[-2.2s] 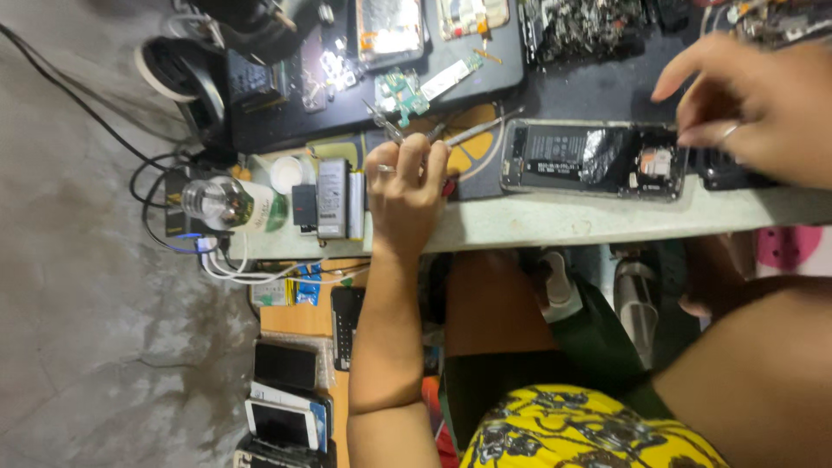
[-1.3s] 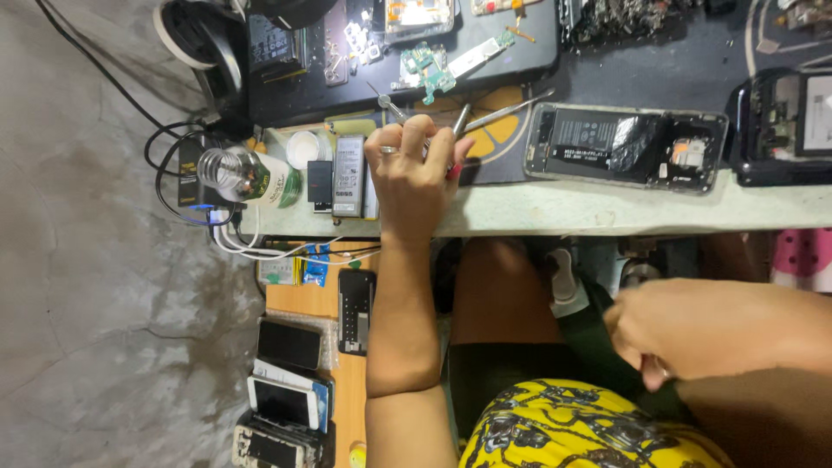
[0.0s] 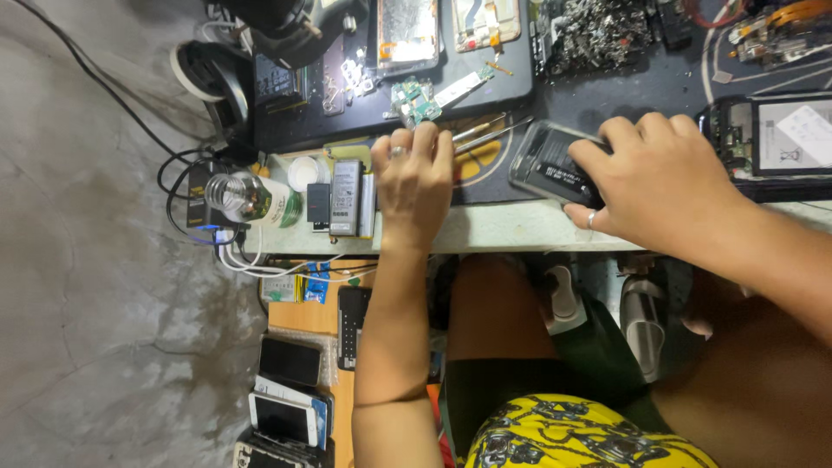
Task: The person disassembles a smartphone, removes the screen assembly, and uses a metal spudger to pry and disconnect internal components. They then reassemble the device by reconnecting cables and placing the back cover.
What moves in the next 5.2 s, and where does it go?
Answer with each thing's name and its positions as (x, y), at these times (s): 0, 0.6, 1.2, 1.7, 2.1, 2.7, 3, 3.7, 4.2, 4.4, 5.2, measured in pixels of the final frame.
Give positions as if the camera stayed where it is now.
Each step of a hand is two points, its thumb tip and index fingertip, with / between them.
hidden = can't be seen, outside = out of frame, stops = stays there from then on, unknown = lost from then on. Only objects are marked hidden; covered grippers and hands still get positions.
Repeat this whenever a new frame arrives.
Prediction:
opened black smartphone: (591, 175) (596, 185) (594, 189) (572, 214) (563, 197) (580, 173) (581, 167) (580, 158) (585, 164) (594, 165) (597, 161)
metal precision screwdriver with red cap: hidden hidden (441, 143) (443, 144) (444, 153) (397, 143) (435, 94) (479, 99) (482, 101) (492, 107) (494, 109)
left hand: (441, 147)/(443, 138) (455, 147)/(459, 132) (461, 149)/(464, 131) (461, 152)/(465, 133) (453, 157)/(464, 133) (414, 141)/(355, 126) (459, 105)/(395, 69) (500, 112)/(467, 74) (494, 112)/(470, 71) (493, 121)/(477, 79) (506, 114)/(484, 77)
right hand: (579, 214)/(593, 157) (612, 168)/(526, 166) (621, 204)/(533, 185) (627, 204)/(533, 172) (602, 220)/(549, 151) (566, 210)/(525, 169) (558, 217)/(524, 163) (555, 203)/(532, 158) (572, 211)/(539, 160) (580, 208)/(548, 162) (589, 210)/(555, 166)

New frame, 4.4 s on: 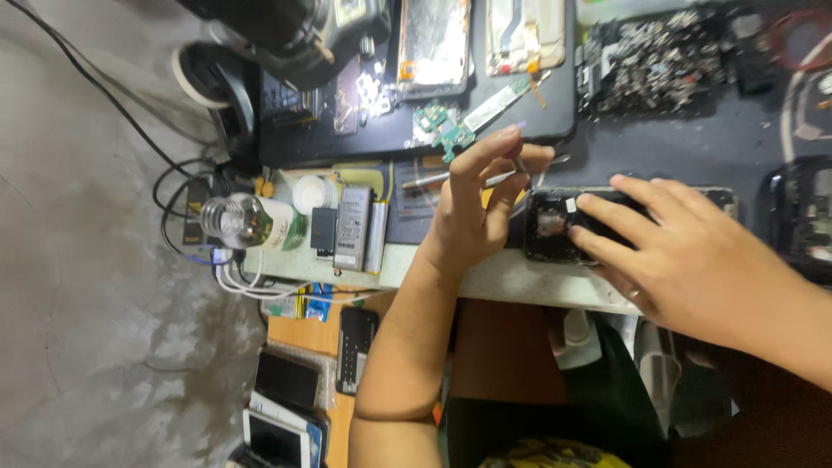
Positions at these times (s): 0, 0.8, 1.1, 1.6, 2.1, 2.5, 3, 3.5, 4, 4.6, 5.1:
metal precision screwdriver with red cap: (521, 166) (524, 173) (523, 170) (523, 170) (522, 173) (503, 162) (503, 158) (521, 161) (519, 157) (503, 154) (507, 153)
left hand: (520, 177)/(507, 139) (537, 176)/(516, 142) (536, 177)/(515, 143) (536, 178)/(518, 144) (532, 176)/(510, 143) (520, 171)/(468, 126) (514, 172)/(458, 114) (531, 176)/(488, 110) (527, 170)/(485, 110) (511, 163)/(461, 111) (514, 162)/(461, 112)
right hand: (611, 276)/(579, 223) (621, 281)/(587, 230) (619, 278)/(588, 230) (620, 276)/(585, 228) (621, 278)/(583, 231) (582, 256)/(585, 214) (566, 208)/(573, 201) (561, 211)/(558, 186) (564, 186)/(559, 176) (616, 120)/(609, 112) (657, 102)/(653, 95)

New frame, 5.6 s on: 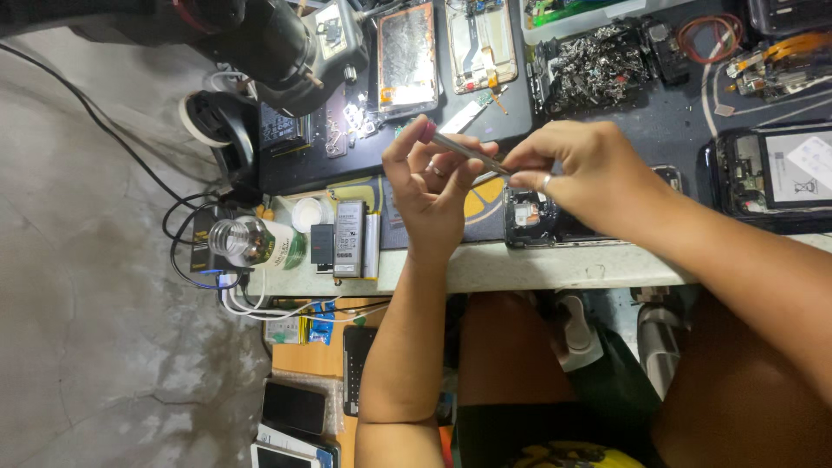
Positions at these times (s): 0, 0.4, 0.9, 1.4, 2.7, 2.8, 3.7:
metal precision screwdriver with red cap: (468, 152) (479, 153) (471, 159) (475, 158) (496, 160) (498, 160) (531, 169)
left hand: (477, 161)/(428, 120) (484, 161)/(439, 117) (488, 170)/(445, 130) (482, 165)/(435, 122) (506, 170)/(480, 135) (506, 170)/(482, 135) (535, 182)/(516, 147)
right hand: (514, 186)/(512, 163) (520, 181)/(530, 174) (549, 217)/(551, 198) (537, 212)/(536, 196) (568, 251)/(556, 175) (568, 250)/(556, 174) (574, 249)/(561, 193)

